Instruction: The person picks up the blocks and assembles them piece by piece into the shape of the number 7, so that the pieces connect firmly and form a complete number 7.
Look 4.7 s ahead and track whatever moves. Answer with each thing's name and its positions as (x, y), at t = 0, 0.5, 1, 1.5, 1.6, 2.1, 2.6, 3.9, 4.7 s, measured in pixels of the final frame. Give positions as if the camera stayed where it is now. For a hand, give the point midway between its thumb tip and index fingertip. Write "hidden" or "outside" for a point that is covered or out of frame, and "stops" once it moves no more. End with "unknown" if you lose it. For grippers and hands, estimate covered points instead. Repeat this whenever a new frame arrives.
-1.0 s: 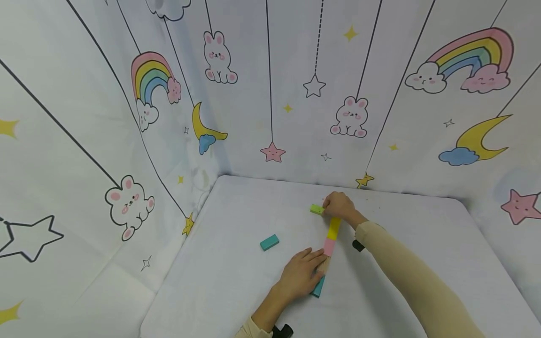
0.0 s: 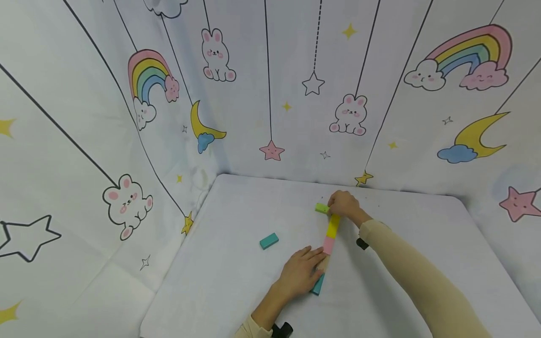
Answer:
right hand: (331, 210) (331, 210) (332, 211) (332, 211) (332, 211) (333, 211) (332, 212) (330, 208) (298, 213)

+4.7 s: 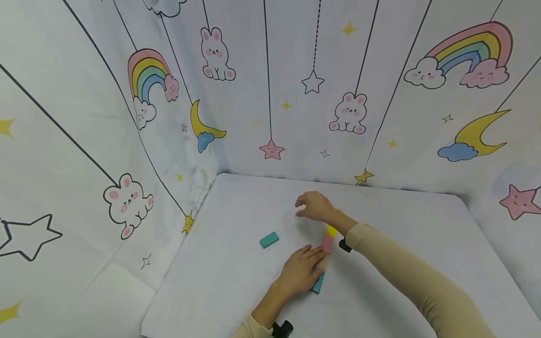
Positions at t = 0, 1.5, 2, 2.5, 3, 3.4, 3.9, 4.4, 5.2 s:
teal block: (269, 240) (269, 240) (268, 240) (270, 237) (275, 230) (280, 223) (285, 218) (288, 213) (292, 208)
right hand: (298, 211) (274, 241) (274, 239) (276, 236) (281, 229) (286, 223) (290, 218) (294, 214) (299, 209)

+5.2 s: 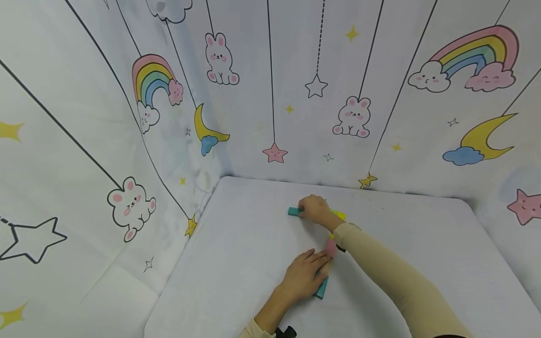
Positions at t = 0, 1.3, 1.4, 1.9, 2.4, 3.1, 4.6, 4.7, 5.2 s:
teal block: (295, 211) (299, 208) (300, 207) (302, 207) (305, 205) (307, 205) stops
right hand: (302, 213) (307, 210) (308, 209) (310, 208) (313, 207) (316, 208) stops

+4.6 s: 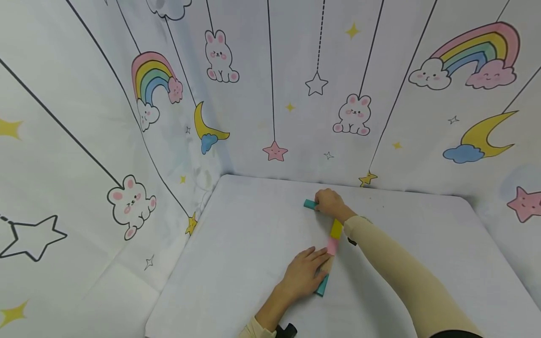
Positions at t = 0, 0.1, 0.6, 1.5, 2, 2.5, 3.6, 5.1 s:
right hand: (319, 207) (319, 207) (319, 207) (319, 207) (320, 208) (320, 208) (325, 204) (344, 207)

